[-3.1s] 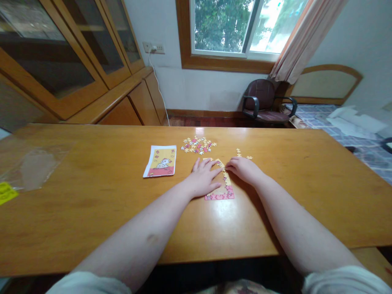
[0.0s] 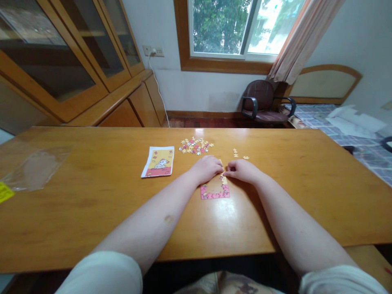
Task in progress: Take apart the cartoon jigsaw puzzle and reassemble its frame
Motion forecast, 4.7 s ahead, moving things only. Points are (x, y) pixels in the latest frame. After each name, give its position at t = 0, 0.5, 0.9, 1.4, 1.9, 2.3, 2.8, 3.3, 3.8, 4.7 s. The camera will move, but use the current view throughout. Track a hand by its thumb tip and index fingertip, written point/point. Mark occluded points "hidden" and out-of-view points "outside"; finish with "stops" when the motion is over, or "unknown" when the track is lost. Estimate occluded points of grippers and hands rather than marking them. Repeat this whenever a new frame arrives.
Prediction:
left hand: (222, 172)/(222, 175) (213, 157)/(214, 157) (190, 162)/(193, 157) (201, 172)/(203, 161) (202, 171)/(205, 161) (200, 172)/(203, 163) (200, 173)/(203, 164) (189, 165)/(184, 159) (189, 165)/(183, 159) (198, 170)/(200, 162)
right hand: (223, 174)/(230, 175) (228, 165)/(232, 170) (246, 156)/(243, 155) (251, 157)/(247, 154) (246, 158)/(245, 159) (227, 167)/(224, 158) (222, 179)/(218, 161) (234, 158)/(233, 154) (251, 155)/(247, 153) (247, 160)/(244, 157)

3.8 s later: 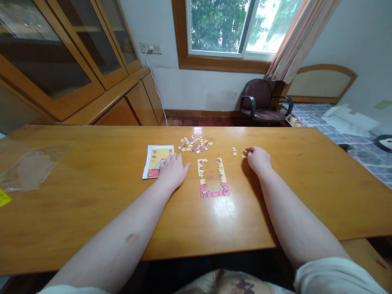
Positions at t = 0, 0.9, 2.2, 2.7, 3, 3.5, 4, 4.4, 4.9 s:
yellow puzzle piece: (246, 153) (243, 156) (217, 158) (217, 160) stops
left hand: (188, 163)/(182, 158) (197, 169)/(200, 160) (214, 162)/(215, 158) (215, 162)/(215, 160) (215, 161)/(215, 160) (213, 161)/(214, 159) (208, 160)/(210, 159) (188, 151)/(186, 152) (195, 163)/(196, 160)
right hand: (250, 153)/(246, 152) (246, 158)/(243, 155) (220, 159)/(220, 158) (221, 163)/(222, 163) (220, 163)/(222, 163) (222, 162)/(220, 162) (221, 164)/(217, 163) (243, 153)/(238, 151) (236, 155)/(233, 153)

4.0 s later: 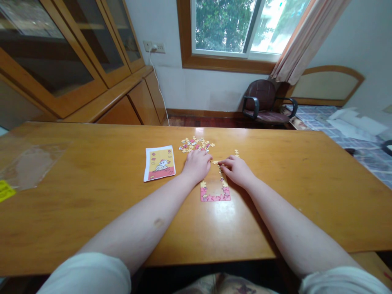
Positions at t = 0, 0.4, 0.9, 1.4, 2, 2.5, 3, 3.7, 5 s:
yellow puzzle piece: (236, 156) (236, 156) (235, 156) (234, 156) (234, 156) (230, 158) (211, 159) (210, 161) (209, 163)
left hand: (208, 162)/(211, 161) (188, 152)/(187, 153) (195, 165)/(196, 162) (200, 174)/(200, 160) (201, 177)/(201, 161) (201, 177)/(202, 162) (202, 178)/(202, 162) (202, 177)/(202, 161) (201, 173)/(201, 164)
right hand: (222, 166)/(218, 165) (245, 155)/(239, 154) (238, 157)/(235, 155) (240, 159)/(235, 154) (236, 159)/(233, 158) (230, 160)/(231, 159) (213, 159)/(214, 161) (213, 158)/(212, 159) (210, 165)/(211, 163)

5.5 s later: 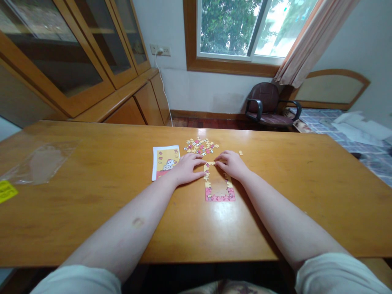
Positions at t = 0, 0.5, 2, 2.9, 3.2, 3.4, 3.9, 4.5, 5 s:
yellow puzzle piece: (241, 153) (241, 153) (215, 168) (209, 176) stops
left hand: (206, 173)/(207, 163) (205, 172)/(205, 165) (205, 174)/(208, 167) (206, 175)/(209, 167) (205, 175)/(209, 167) (206, 175)/(209, 167) (204, 175)/(208, 170) (206, 178)/(209, 172) (205, 178)/(205, 176)
right hand: (216, 162)/(216, 162) (217, 162)/(217, 162) (219, 169)/(219, 168) (211, 178)/(210, 181) (211, 178)/(210, 181) (210, 175)/(211, 177) (211, 181)/(213, 181) stops

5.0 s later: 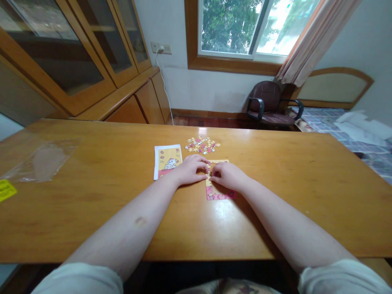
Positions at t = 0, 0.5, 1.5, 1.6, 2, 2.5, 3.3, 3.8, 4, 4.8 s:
pink and yellow puzzle frame: (220, 180) (220, 180) (220, 180) (220, 180) (220, 180) (220, 180) (218, 186) (217, 190) stops
left hand: (207, 177)/(206, 175) (206, 178)/(210, 178) (206, 170)/(208, 165) (207, 171)/(208, 164) (206, 173)/(208, 164) (206, 174)/(209, 164) (203, 179)/(208, 170) (206, 173)/(205, 168) (196, 154)/(195, 157) (193, 148)/(197, 149)
right hand: (211, 179)/(213, 179) (228, 165)/(229, 163) (229, 162)/(228, 163) (228, 163)/(227, 162) (228, 163)/(228, 161) (229, 164)/(227, 162) (227, 170)/(226, 167) (226, 165)/(226, 166) (226, 154)/(228, 158) (220, 151)/(215, 149)

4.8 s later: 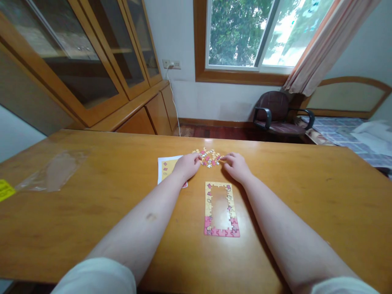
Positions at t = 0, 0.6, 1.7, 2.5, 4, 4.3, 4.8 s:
left hand: (198, 161)/(201, 161) (203, 169)/(210, 168) (210, 175)/(215, 171) (200, 163)/(204, 163) (205, 164)/(201, 155) (209, 169)/(210, 160) (207, 167)/(208, 161)
right hand: (225, 163)/(220, 161) (222, 167)/(218, 169) (220, 166)/(216, 164) (218, 167)/(215, 166) (217, 166)/(218, 159) (214, 169)/(214, 159) (222, 159)/(222, 164)

